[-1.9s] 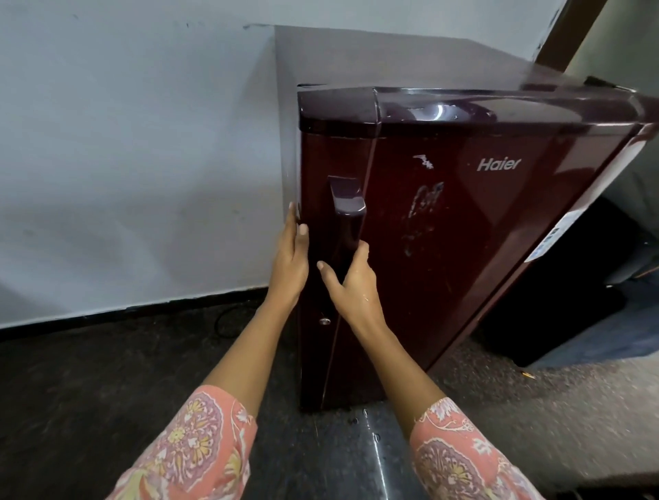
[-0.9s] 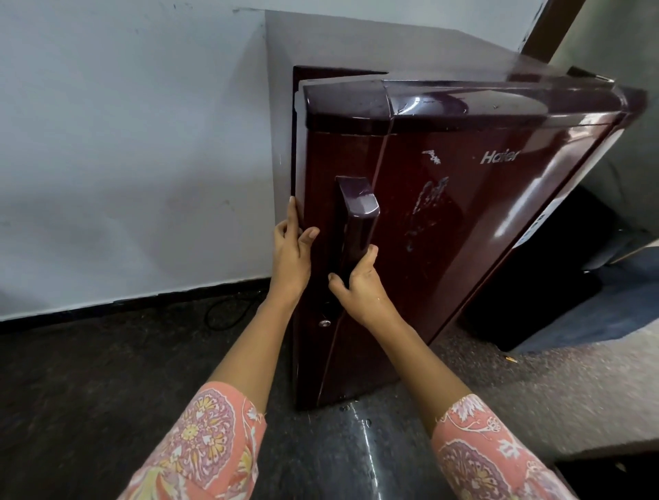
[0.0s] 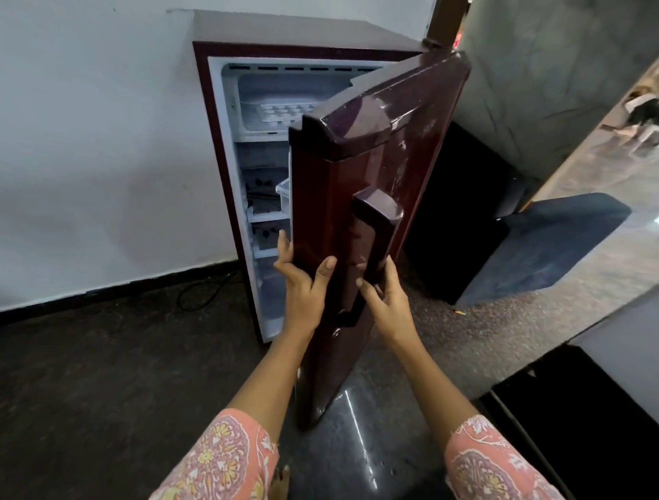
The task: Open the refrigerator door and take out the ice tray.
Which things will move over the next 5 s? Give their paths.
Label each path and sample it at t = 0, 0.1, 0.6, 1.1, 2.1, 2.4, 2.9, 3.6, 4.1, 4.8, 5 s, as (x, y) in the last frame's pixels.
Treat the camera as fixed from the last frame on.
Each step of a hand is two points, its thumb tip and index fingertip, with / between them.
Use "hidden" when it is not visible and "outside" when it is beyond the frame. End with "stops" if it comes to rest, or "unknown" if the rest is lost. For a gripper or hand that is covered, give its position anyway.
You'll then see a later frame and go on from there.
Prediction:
maroon refrigerator door: (366, 211) (375, 217) (448, 235) (483, 247) (497, 243) (484, 256) stops
white ice tray: (285, 111) (285, 111) (285, 111) (285, 111) (285, 111) (285, 111) (285, 111) (285, 111) (297, 111) (300, 116) (306, 126)
left hand: (338, 254)/(292, 237) (363, 268)/(315, 243) (467, 330)/(436, 292) (483, 349)/(475, 297) (479, 335)/(480, 287) (386, 287)/(378, 252) (316, 227)/(301, 199) (298, 138)/(282, 114) (292, 120)/(257, 100) (284, 126)/(258, 108) (284, 137)/(259, 118)
right hand: (357, 279)/(364, 252) (378, 286)/(390, 257) (500, 311)/(521, 287) (542, 341)/(599, 320) (527, 332)/(550, 301) (414, 295)/(420, 267) (337, 233)/(345, 215) (318, 128)/(324, 116) (326, 112)/(331, 102) (333, 116)/(340, 109) (341, 127)/(348, 118)

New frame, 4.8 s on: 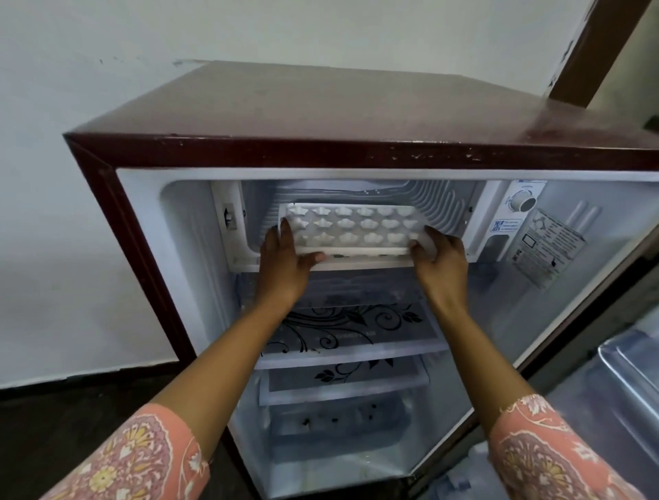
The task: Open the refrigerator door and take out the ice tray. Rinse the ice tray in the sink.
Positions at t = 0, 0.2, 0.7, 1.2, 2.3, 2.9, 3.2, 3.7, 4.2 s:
white ice tray: (353, 228) (361, 253) (363, 365) outside hidden hidden hidden hidden hidden
left hand: (321, 248)/(282, 213) (319, 279)/(278, 237) (304, 406)/(261, 336) outside unknown
right hand: (414, 238)/(426, 222) (431, 267)/(444, 247) (467, 404)/(475, 366) outside unknown

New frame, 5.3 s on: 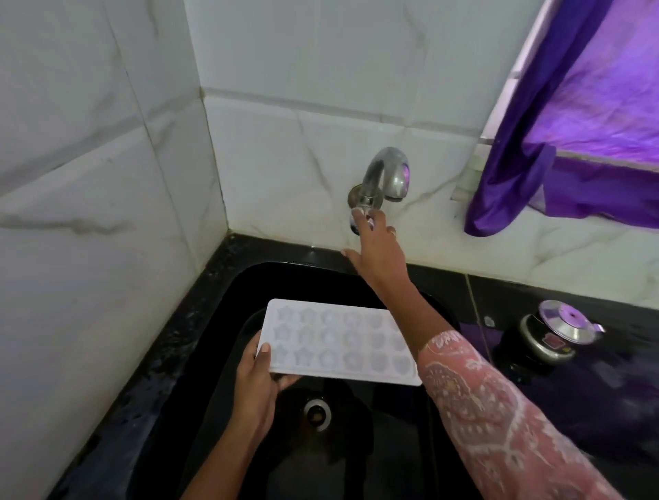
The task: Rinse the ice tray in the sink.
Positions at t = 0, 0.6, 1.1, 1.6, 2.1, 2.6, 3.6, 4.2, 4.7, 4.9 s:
white ice tray: (342, 341) (342, 331) (344, 328) (367, 327) (376, 317) (343, 315) (354, 325) (359, 312) (322, 318) (318, 322)
left hand: (268, 342)/(272, 324) (274, 331)/(277, 316) (277, 331)/(279, 316) (305, 331)/(312, 323) (312, 323)/(321, 314) (283, 324)/(290, 318) (294, 314)/(303, 312) (299, 318)/(310, 316) (266, 331)/(276, 324) (250, 321)/(272, 325)
right hand: (347, 250)/(355, 211) (373, 238)/(357, 215) (376, 239)/(365, 204) (334, 328)/(349, 296) (327, 314)/(326, 281) (366, 338)/(366, 308) (377, 305)/(359, 299) (315, 312)/(321, 282) (366, 306)/(381, 283) (371, 316)/(379, 294)

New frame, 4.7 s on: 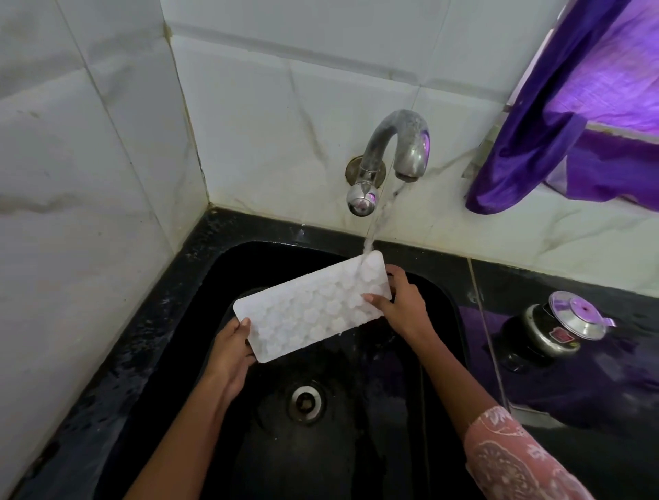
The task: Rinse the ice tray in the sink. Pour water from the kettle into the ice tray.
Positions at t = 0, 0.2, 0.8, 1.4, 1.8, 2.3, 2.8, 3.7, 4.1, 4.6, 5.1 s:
white ice tray: (313, 306) (308, 311) (303, 332) (384, 324) (392, 305) (308, 283) (296, 303) (299, 314) (304, 313) (319, 313) (321, 317)
left hand: (250, 320)/(261, 312) (232, 310)/(257, 313) (227, 347)/(239, 320) (308, 333)/(321, 300) (324, 315)/(338, 277) (242, 294)/(256, 262) (225, 299)/(230, 277) (227, 309)/(226, 287) (231, 306)/(231, 285) (248, 303)/(250, 282) (252, 293)/(269, 288)
right hand: (362, 294)/(378, 268) (367, 305)/(376, 281) (388, 342)/(366, 324) (458, 354)/(453, 328) (465, 330)/(460, 306) (378, 301)/(379, 278) (372, 323)/(373, 297) (354, 199)/(354, 181) (363, 196)/(368, 184) (390, 301)/(386, 292) (398, 307)/(393, 295)

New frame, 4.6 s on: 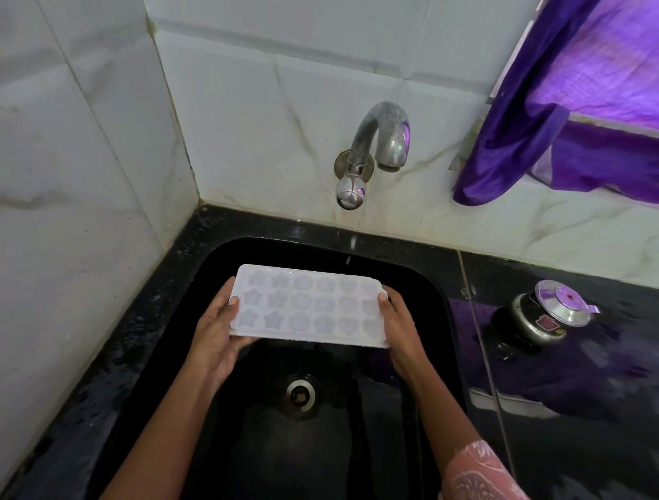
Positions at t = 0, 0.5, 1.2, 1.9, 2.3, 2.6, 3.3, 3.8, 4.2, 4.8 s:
left hand: (238, 298)/(240, 277) (242, 288)/(260, 283) (233, 290)/(248, 280) (234, 287)/(251, 279) (230, 286)/(248, 278) (233, 285)/(250, 278) (233, 285)/(250, 277) (235, 287)/(253, 279) stops
right hand: (380, 293)/(376, 284) (388, 299)/(383, 288) (365, 297)/(364, 288) (368, 292)/(367, 291) (369, 293)/(370, 292) (374, 287)/(372, 281) (354, 293)/(353, 288) (350, 293)/(350, 288) (334, 289)/(332, 277) (335, 290)/(336, 284)

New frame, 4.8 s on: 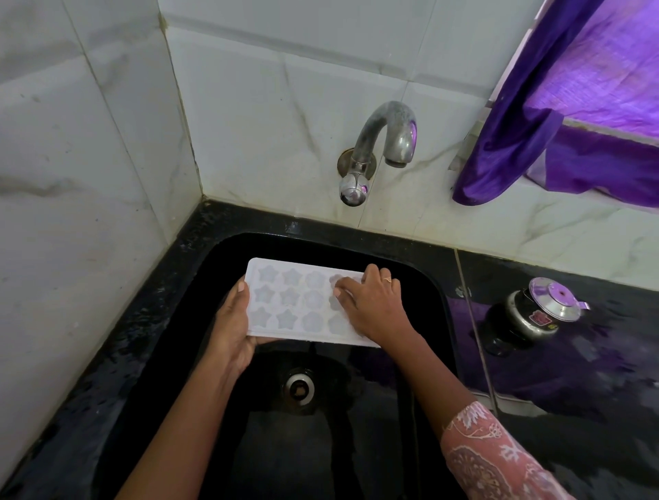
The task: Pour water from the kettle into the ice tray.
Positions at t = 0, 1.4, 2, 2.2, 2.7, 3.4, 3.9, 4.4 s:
left hand: (244, 278)/(260, 272) (251, 278)/(267, 273) (255, 279)/(271, 274) (253, 278)/(266, 273) (254, 278)/(269, 273) (253, 285)/(269, 284) (245, 280)/(263, 277) (232, 277)/(247, 271)
right hand: (339, 284)/(338, 278) (316, 280)/(316, 274) (298, 278)/(299, 266) (295, 283)/(296, 269) (293, 283)/(296, 270) (270, 286)/(270, 271) (261, 282)/(266, 264) (379, 294)/(380, 285)

